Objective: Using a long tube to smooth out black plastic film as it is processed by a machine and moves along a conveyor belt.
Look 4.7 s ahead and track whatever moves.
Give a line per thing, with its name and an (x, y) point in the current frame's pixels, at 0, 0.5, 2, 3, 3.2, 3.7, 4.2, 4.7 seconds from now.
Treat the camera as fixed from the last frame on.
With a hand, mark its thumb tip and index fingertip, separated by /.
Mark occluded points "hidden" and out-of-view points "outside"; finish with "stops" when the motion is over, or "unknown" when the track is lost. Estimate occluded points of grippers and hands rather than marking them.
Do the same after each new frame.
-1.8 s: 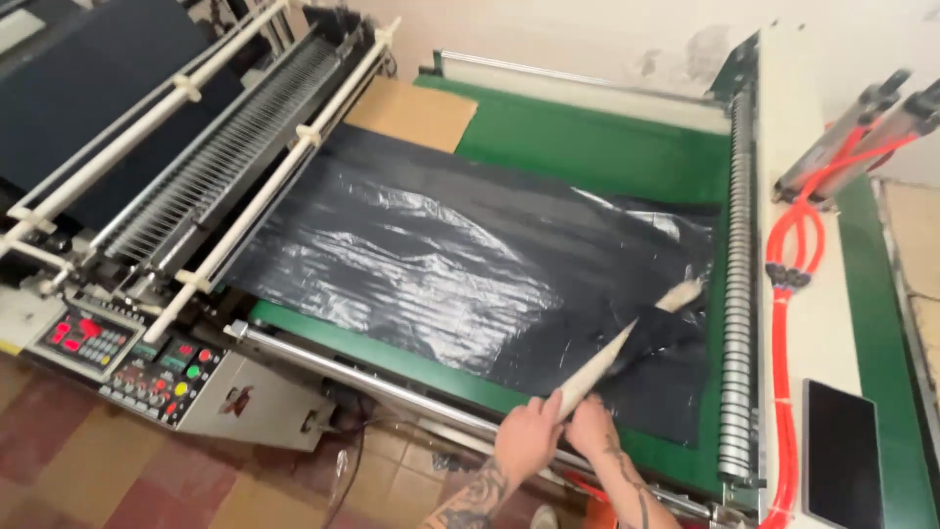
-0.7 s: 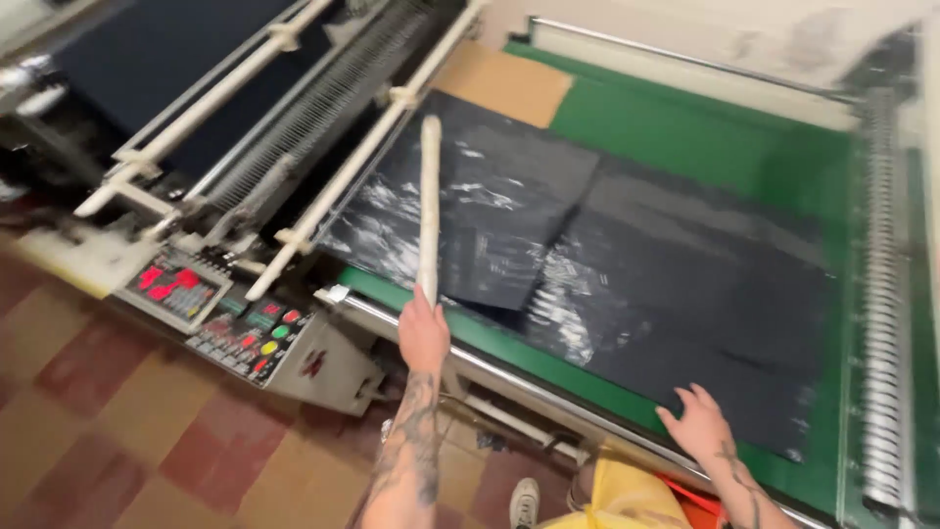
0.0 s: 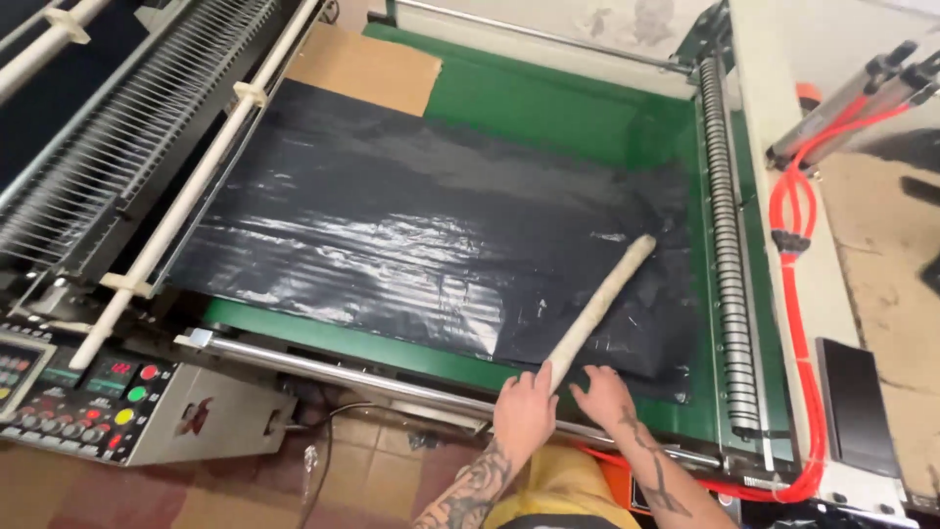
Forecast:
long whitish tube: (585, 326) (335, 251) (494, 280) (533, 359) (608, 334) (438, 244) (289, 254) (290, 248)
black plastic film: (433, 235) (483, 257) (468, 250) (425, 242) (459, 252) (488, 254) stops
left hand: (554, 399)/(548, 362) (357, 339)/(330, 324) (464, 369)/(449, 342) (541, 390)/(523, 357) (591, 400)/(575, 370) (421, 353)/(403, 328) (331, 334)/(299, 325) (331, 335)/(299, 323)
right hand: (573, 386)/(585, 368) (574, 381)/(586, 361) (579, 363)/(590, 367) (567, 381)/(578, 371) (587, 395)/(584, 395) (572, 373)/(588, 352) (571, 373)/(587, 360) (575, 367)/(580, 370)

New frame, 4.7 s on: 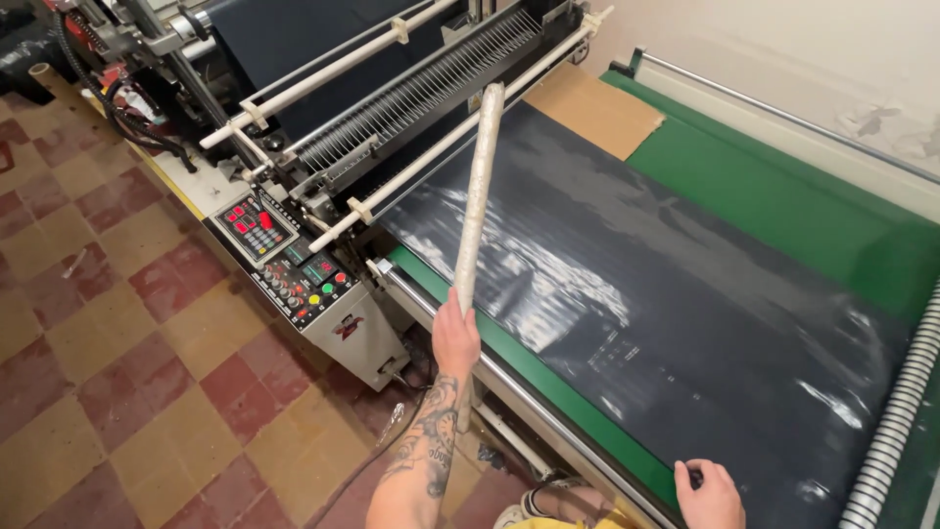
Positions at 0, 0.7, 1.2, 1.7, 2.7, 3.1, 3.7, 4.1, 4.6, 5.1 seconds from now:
long whitish tube: (473, 228) (472, 227) (466, 230) (453, 231) (742, 451) (684, 402) (670, 365) (466, 236) (588, 281) (746, 443)
black plastic film: (639, 301) (639, 301) (639, 301) (639, 301) (614, 289) (623, 285) (642, 296) (642, 296) (561, 231) (633, 295)
left hand: (471, 310)/(452, 289) (472, 309)/(453, 290) (468, 313)/(449, 292) (465, 311)/(442, 291) (666, 498)/(671, 461) (629, 440)/(637, 409) (605, 400)/(610, 369) (468, 313)/(446, 292) (538, 376)/(527, 345) (656, 493)/(665, 456)

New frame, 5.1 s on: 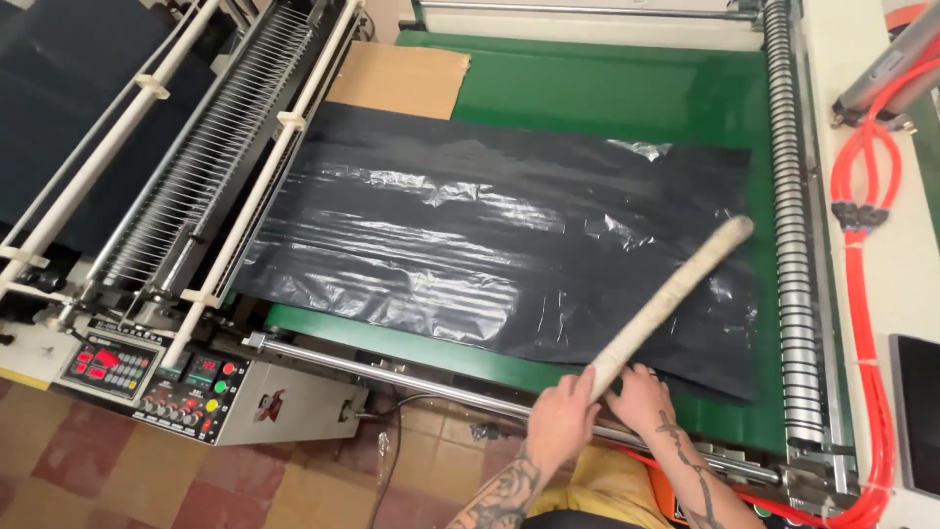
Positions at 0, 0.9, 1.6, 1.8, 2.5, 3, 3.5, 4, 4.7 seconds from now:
long whitish tube: (646, 323) (314, 263) (616, 324) (579, 313) (301, 276) (542, 337) (598, 304) (307, 262) (539, 354)
black plastic film: (499, 242) (506, 256) (502, 249) (506, 254) (506, 254) (426, 230) (482, 252) (482, 252) (422, 231)
left hand: (597, 406)/(590, 370) (356, 333)/(324, 323) (585, 398)/(576, 363) (527, 383)/(529, 347) (347, 334)/(314, 326) (540, 388)/(528, 357) (561, 388)/(554, 352) (353, 336)/(327, 325) (542, 388)/(531, 358)
right hand: (605, 387)/(614, 375) (603, 382)/(616, 358) (614, 368)/(626, 384) (610, 382)/(626, 364) (606, 384)/(622, 366) (591, 389)/(595, 394) (611, 366)/(620, 351) (601, 378)/(623, 358) (605, 386)/(618, 363)

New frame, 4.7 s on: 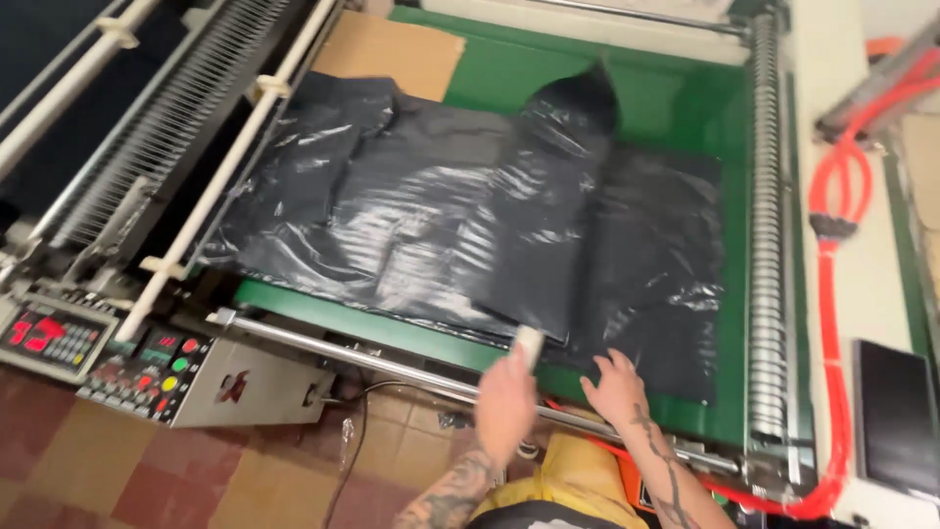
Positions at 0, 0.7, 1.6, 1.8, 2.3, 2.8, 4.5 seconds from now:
long whitish tube: (527, 344) (479, 256) (483, 333) (593, 325) (585, 310) (285, 251) (249, 242)
black plastic film: (419, 213) (471, 233) (387, 203) (446, 223) (483, 236) stops
left hand: (528, 376)/(518, 347) (448, 347)/(438, 319) (488, 362)/(478, 337) (577, 388)/(574, 358) (526, 384)/(526, 352) (334, 322)/(302, 311) (309, 317)/(270, 311)
right hand: (584, 378)/(597, 357) (595, 359)/(611, 344) (582, 374)/(595, 354) (584, 381)/(598, 368) (588, 364)/(599, 382) (582, 373)/(601, 355) (575, 363)/(583, 346)

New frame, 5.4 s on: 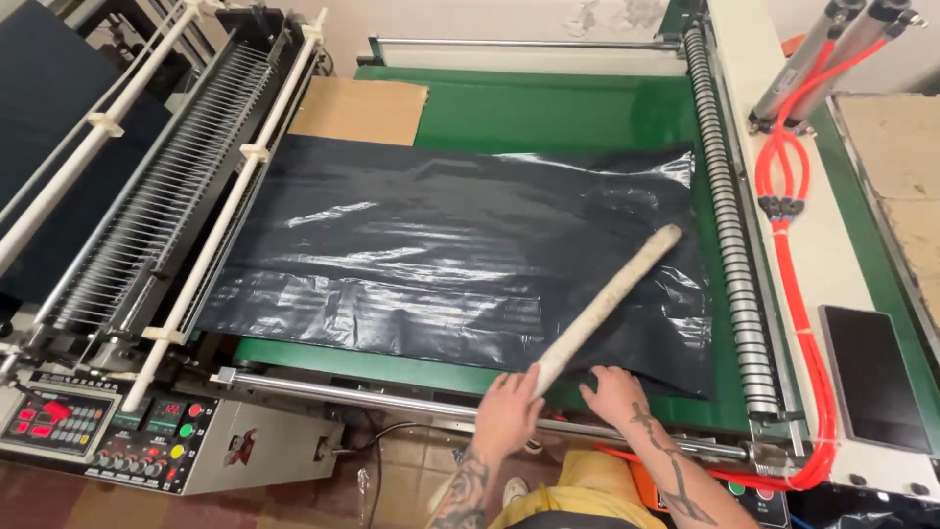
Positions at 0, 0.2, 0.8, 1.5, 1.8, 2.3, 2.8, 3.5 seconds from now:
long whitish tube: (590, 323) (508, 290) (280, 297) (600, 316) (546, 306) (253, 305) (377, 287) (588, 324)
black plastic film: (463, 257) (470, 263) (470, 263) (461, 264) (468, 274) (468, 274) (359, 245) (448, 258)
left hand: (542, 397)/(537, 366) (471, 384)/(459, 355) (332, 363)/(299, 358) (586, 405)/(567, 367) (521, 386)/(507, 349) (314, 366)/(277, 366) (393, 369)/(368, 349) (564, 402)/(555, 365)
right hand: (582, 386)/(592, 376) (585, 371)/(606, 392) (581, 384)/(593, 367) (590, 371)/(608, 390) (591, 369)/(605, 361) (585, 379)/(604, 363) (584, 373)/(594, 380) (577, 381)/(584, 381)

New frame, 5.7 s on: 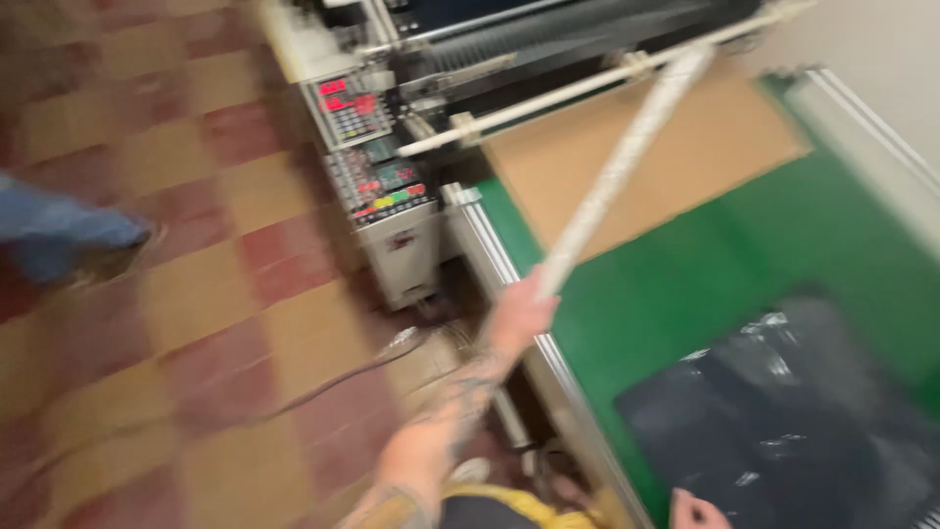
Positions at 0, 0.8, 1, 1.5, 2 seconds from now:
long whitish tube: (605, 188) (544, 219) (613, 266) (701, 486) (714, 470)
black plastic film: (778, 433) (778, 433) (650, 195) (655, 248) (691, 287)
left hand: (554, 298)/(548, 273) (534, 271)/(519, 240) (562, 325)/(540, 326) (671, 512)/(684, 478) (675, 473)/(673, 458)
right hand: (680, 489)/(679, 507) outside outside outside (782, 447)/(810, 384)

